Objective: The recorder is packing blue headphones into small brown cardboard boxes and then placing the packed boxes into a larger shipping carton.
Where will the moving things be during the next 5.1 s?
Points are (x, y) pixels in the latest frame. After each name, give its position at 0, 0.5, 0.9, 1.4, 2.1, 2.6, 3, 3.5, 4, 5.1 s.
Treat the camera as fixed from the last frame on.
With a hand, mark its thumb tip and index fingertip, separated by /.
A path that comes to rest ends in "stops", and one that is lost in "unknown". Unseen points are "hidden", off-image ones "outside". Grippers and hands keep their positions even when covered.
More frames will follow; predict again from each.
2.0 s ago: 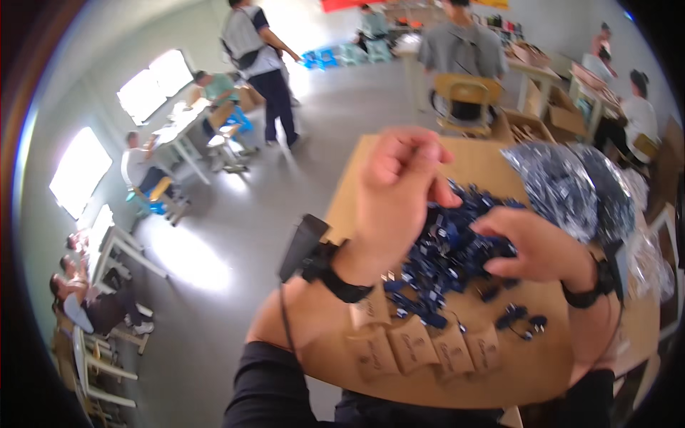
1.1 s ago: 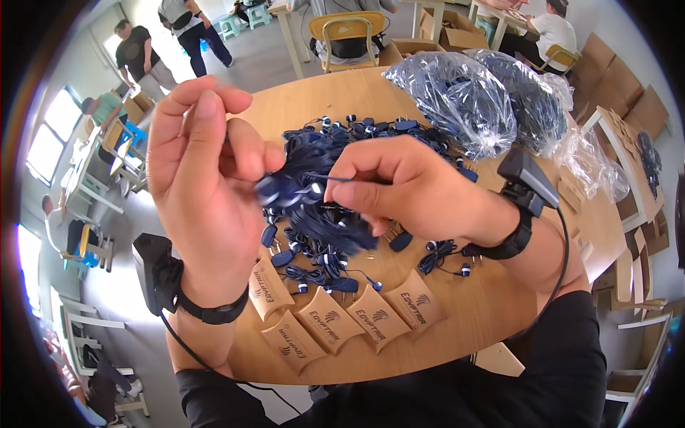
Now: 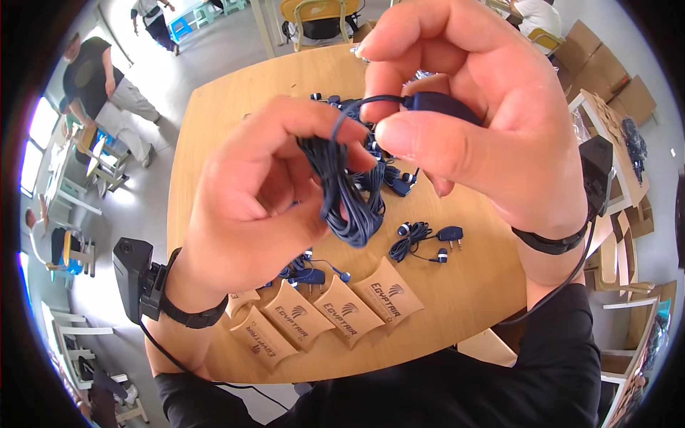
coiled blue earphones: (345, 182) (395, 217) (400, 177) (362, 148) (332, 154) (332, 144) (342, 156) (387, 317) hidden (358, 385)
left hand: (336, 213)/(336, 126) (374, 233)/(383, 191) (384, 195)/(382, 159) (357, 175)/(326, 117) (315, 144)/(311, 116) (320, 161)/(303, 123) (323, 154)/(313, 148) (304, 102)/(312, 109) (566, 143)/(558, 145) (514, 118)/(521, 93)
right hand: (394, 138)/(380, 94) (418, 151)/(390, 72) (476, 176)/(405, 117) (399, 197)/(387, 132) (364, 188)/(349, 106) (348, 168)/(329, 94) (353, 182)/(327, 137) (415, 310)/(395, 296) (373, 395)/(372, 387) (400, 374)/(388, 373)

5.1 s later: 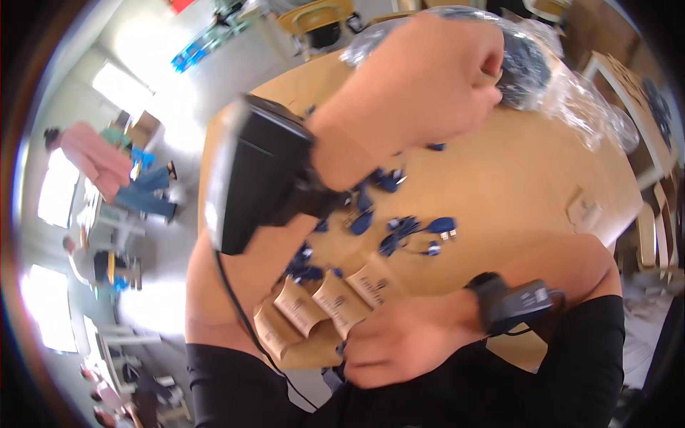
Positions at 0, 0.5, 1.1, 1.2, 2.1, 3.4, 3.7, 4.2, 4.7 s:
coiled blue earphones: (338, 372) (267, 294) (224, 252) (231, 243) (253, 280) (257, 270) (263, 266) (301, 358) (305, 355)
small brown cardboard pillow box: hidden (246, 240) (246, 262) (249, 265) (271, 263) (276, 258) (265, 268) (299, 358) (304, 357)
left hand: (478, 97)/(481, 67) (217, 265)/(221, 218) (260, 291)/(273, 255) (267, 296)/(280, 258) (282, 279)/(280, 249) (305, 285)/(299, 246) (301, 300)/(286, 238) (327, 354)/(302, 335) (329, 339)/(302, 326)
right hand: (382, 367)/(367, 364) (285, 311)/(277, 288) (244, 311)/(235, 221) (253, 299)/(249, 208) (277, 285)/(253, 286) (278, 300)/(266, 257) (273, 282)/(256, 265) (314, 350)/(304, 354) (318, 341)/(312, 345)

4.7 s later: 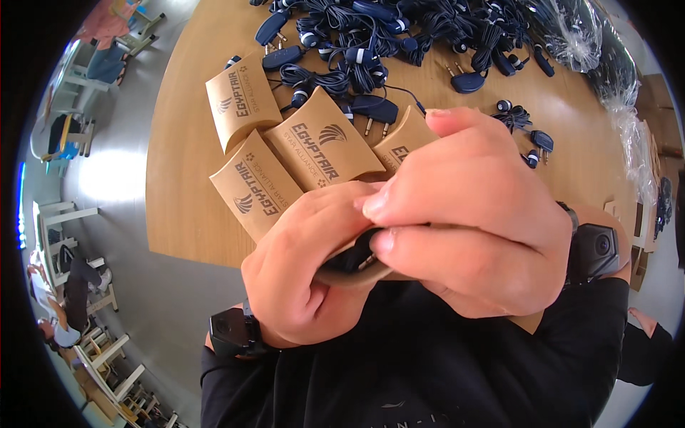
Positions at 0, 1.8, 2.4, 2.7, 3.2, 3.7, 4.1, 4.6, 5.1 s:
coiled blue earphones: (353, 258) (334, 273) hidden hidden hidden hidden hidden hidden hidden
small brown cardboard pillow box: (355, 262) (354, 268) (368, 271) (407, 258) (389, 246) (392, 253) (399, 256) (364, 245) (367, 238)
left hand: (389, 232)/(367, 194) (357, 282)/(355, 226) (338, 275)/(361, 228) (365, 254)/(386, 226) (368, 258)/(386, 219) (367, 254)/(380, 223) (352, 261)/(369, 242) (349, 257)/(358, 223) (346, 239)/(326, 211)
right hand: (402, 233)/(403, 239) (381, 270)/(387, 272) (377, 285)/(411, 285) (406, 277)/(429, 267) (399, 256)/(398, 220) (398, 263)/(406, 242) (401, 255)/(408, 257) (399, 235)/(401, 239) (397, 240)/(396, 228)

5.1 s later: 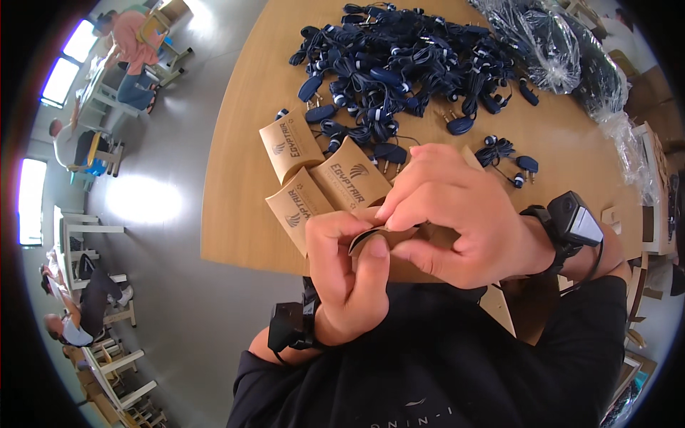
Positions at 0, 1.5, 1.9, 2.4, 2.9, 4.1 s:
small brown cardboard pillow box: (385, 241) (394, 229) (386, 223) (398, 225) (410, 248) (379, 233)
left hand: (371, 244)/(357, 222) (386, 239)/(383, 231) (385, 233)/(368, 223) (399, 234)/(384, 233) (395, 269)/(384, 275) (372, 258)/(365, 255)
right hand: (406, 242)/(403, 230) (416, 226)/(415, 220) (414, 223)/(405, 219) (424, 226)/(424, 217) (431, 270)/(422, 235) (417, 245)/(399, 210)

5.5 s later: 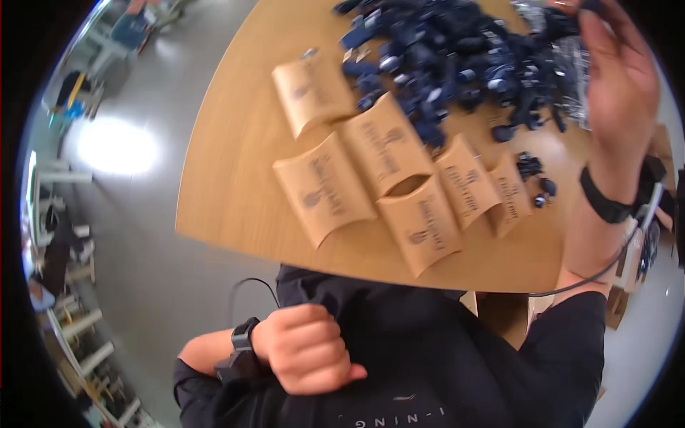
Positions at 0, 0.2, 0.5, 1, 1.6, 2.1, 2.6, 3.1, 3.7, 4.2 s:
coiled blue earphones: (567, 19) (561, 20) (553, 21) (538, 24) (548, 28) (551, 35) (568, 43) (584, 53) (558, 47) (550, 62)
left hand: (355, 343)/(333, 341) (303, 276)/(294, 266) (317, 242)/(309, 217) (348, 222)/(352, 202) (349, 213)/(351, 191) (369, 242)/(372, 219) (357, 395)/(334, 380) unknown

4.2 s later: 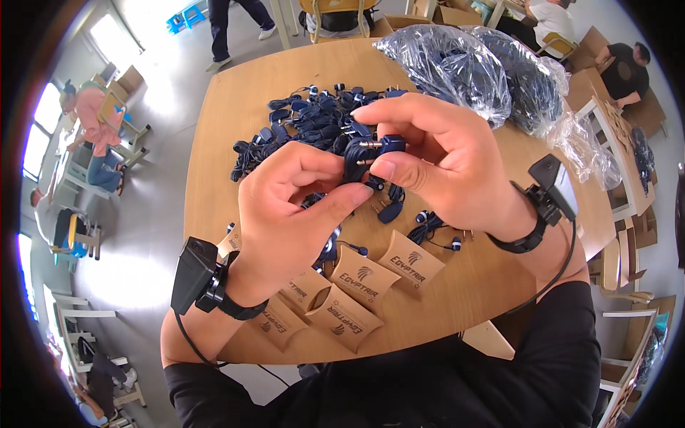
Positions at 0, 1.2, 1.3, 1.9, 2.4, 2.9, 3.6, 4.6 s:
coiled blue earphones: (362, 158) hidden hidden hidden hidden (386, 269) (346, 253) (397, 181)
small brown cardboard pillow box: hidden (555, 227) (555, 227) (552, 235) (520, 207) (393, 124) (290, 161) (335, 227)
left hand: (362, 195)/(342, 176) (583, 148)/(572, 139) (581, 191)/(579, 176) (543, 219)/(565, 228) (545, 193)/(551, 187) (457, 90)/(450, 61) (320, 192)/(364, 121) (345, 262)/(355, 221)
right hand: (375, 168)/(365, 125) (386, 396)/(381, 389) (390, 394)/(385, 388) (408, 391)/(402, 384) (412, 385)/(404, 376) (433, 310)/(422, 295) (398, 246)/(361, 237) (446, 215)/(455, 144)

